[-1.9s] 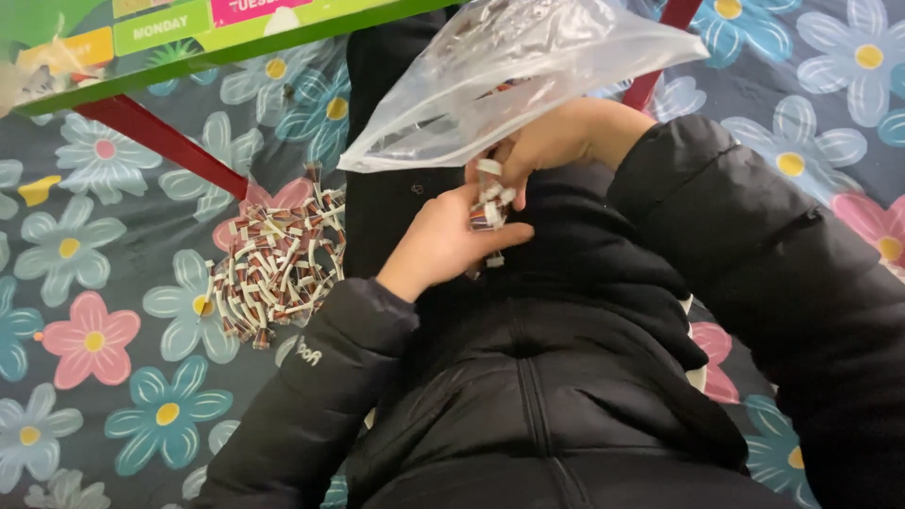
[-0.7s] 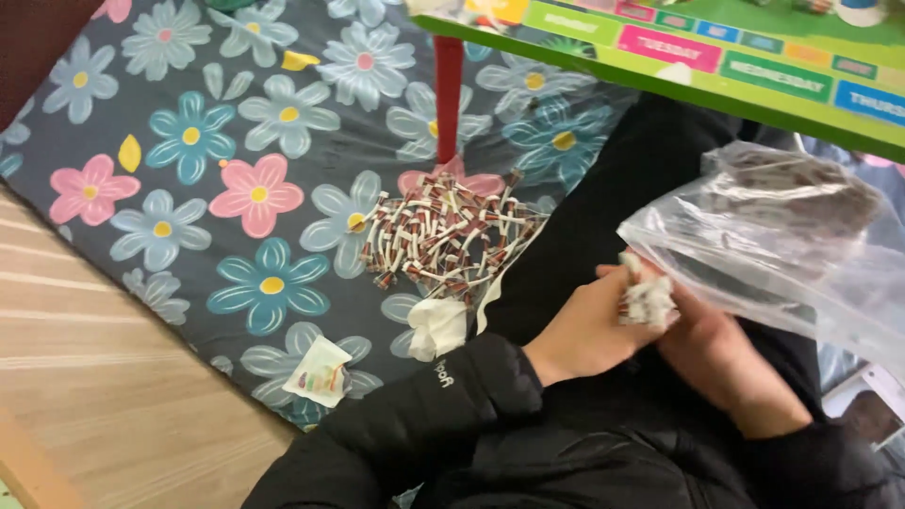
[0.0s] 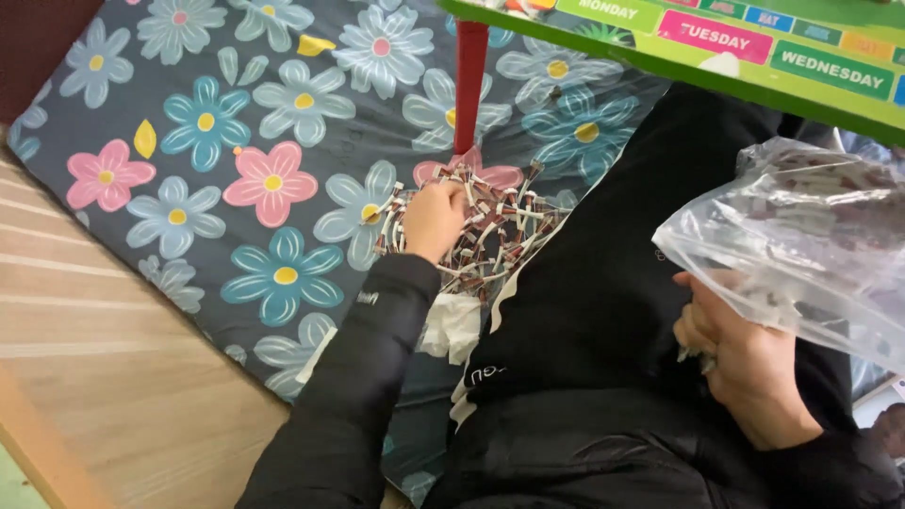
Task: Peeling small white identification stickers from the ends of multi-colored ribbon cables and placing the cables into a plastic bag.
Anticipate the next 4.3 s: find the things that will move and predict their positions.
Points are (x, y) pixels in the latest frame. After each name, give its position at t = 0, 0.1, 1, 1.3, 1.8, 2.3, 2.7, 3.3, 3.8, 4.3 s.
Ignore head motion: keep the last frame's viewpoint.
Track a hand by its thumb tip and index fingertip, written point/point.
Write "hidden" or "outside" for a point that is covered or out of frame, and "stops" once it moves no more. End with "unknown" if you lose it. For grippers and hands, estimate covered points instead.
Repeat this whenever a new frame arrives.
aligned bundle of ribbon cables: (714, 322) (715, 321) (699, 317) (669, 309) (673, 319) (666, 318) (680, 317) (679, 312) (744, 332) (815, 363)
few short ribbon cables: hidden hidden (539, 164) (612, 339) hidden hidden hidden hidden hidden hidden
few short ribbon cables: hidden hidden hidden hidden (526, 201) (479, 227) (483, 217) (503, 186) (607, 316) (638, 339)
left hand: (465, 201)/(467, 197) (459, 207)/(470, 199) (545, 180)/(563, 169) (599, 333)/(636, 335) (525, 213)/(517, 208) (503, 234)/(526, 225) (509, 225)/(514, 188) (529, 199)/(522, 199) (646, 329)/(654, 320) (692, 359)/(717, 362)
right hand: (700, 282)/(684, 281) (695, 284)/(683, 286) (670, 276)/(633, 273) (634, 283)/(607, 272) (654, 279)/(650, 302) (642, 292)/(626, 299) (648, 279)/(644, 299) (642, 279)/(631, 278) (690, 299)/(699, 332) (739, 353)/(719, 331)

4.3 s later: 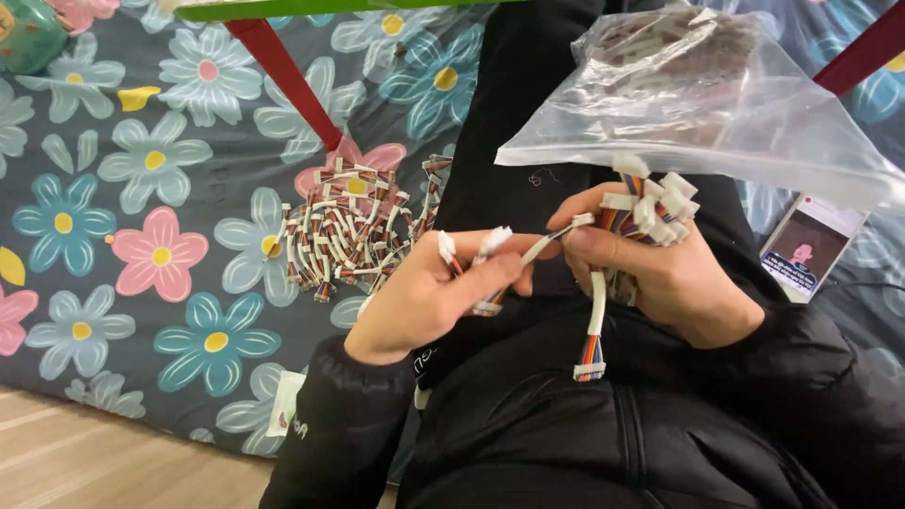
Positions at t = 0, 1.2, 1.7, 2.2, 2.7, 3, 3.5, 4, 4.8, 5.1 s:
aligned bundle of ribbon cables: (639, 226) (638, 248) (661, 250) (664, 237) (678, 251) (697, 248) (658, 243) (637, 265) (650, 265) (661, 269)
few short ribbon cables: (481, 266) (490, 295) (520, 294) (521, 277) (527, 275) (527, 261) (593, 254) (581, 247) hidden hidden
left hand: (518, 266)/(550, 259) (527, 296)/(542, 292) (559, 288)/(560, 312) (572, 283)/(581, 262) (586, 290)/(594, 273) (570, 271)/(583, 256) (642, 224)/(641, 177) (625, 240)/(604, 179) (418, 223)/(425, 192) (420, 243)/(407, 207)
right hand: (577, 243)/(557, 229) (592, 295)/(575, 276) (612, 298)/(596, 280) (615, 248)/(616, 231) (619, 270)/(606, 246) (638, 249)/(616, 216) (635, 229)/(614, 204) (632, 244)/(583, 227) (609, 271)/(595, 266) (620, 266)/(610, 264)

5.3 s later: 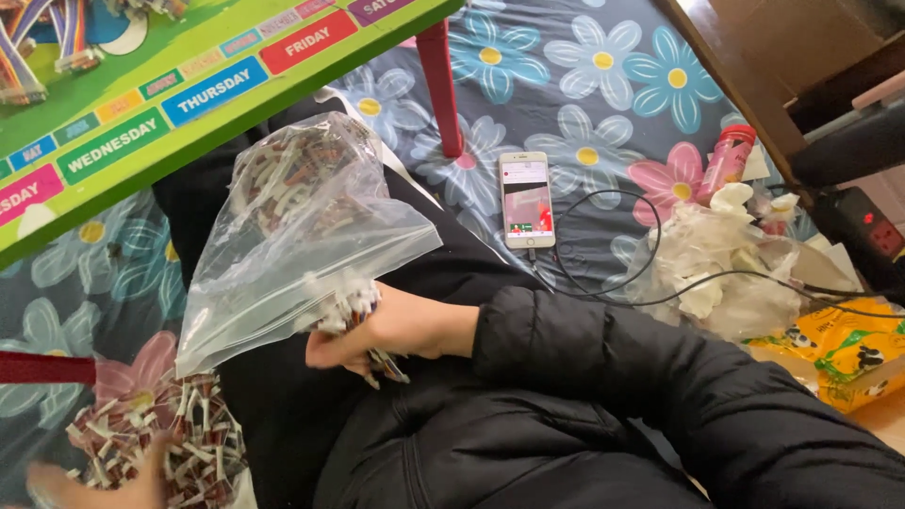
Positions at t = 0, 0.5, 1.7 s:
clear zip bag of cables: (303, 226) (303, 226) (265, 133)
aligned bundle of ribbon cables: (353, 318) (333, 332) (307, 171)
loose heap of ribbon cables: (158, 441) (177, 425) (172, 414)
left hand: (162, 431)/(51, 456) (228, 418)/(136, 376) (348, 367)/(307, 286)
right hand: (322, 363)/(324, 360) (317, 386)/(323, 381) (314, 201)/(268, 190)

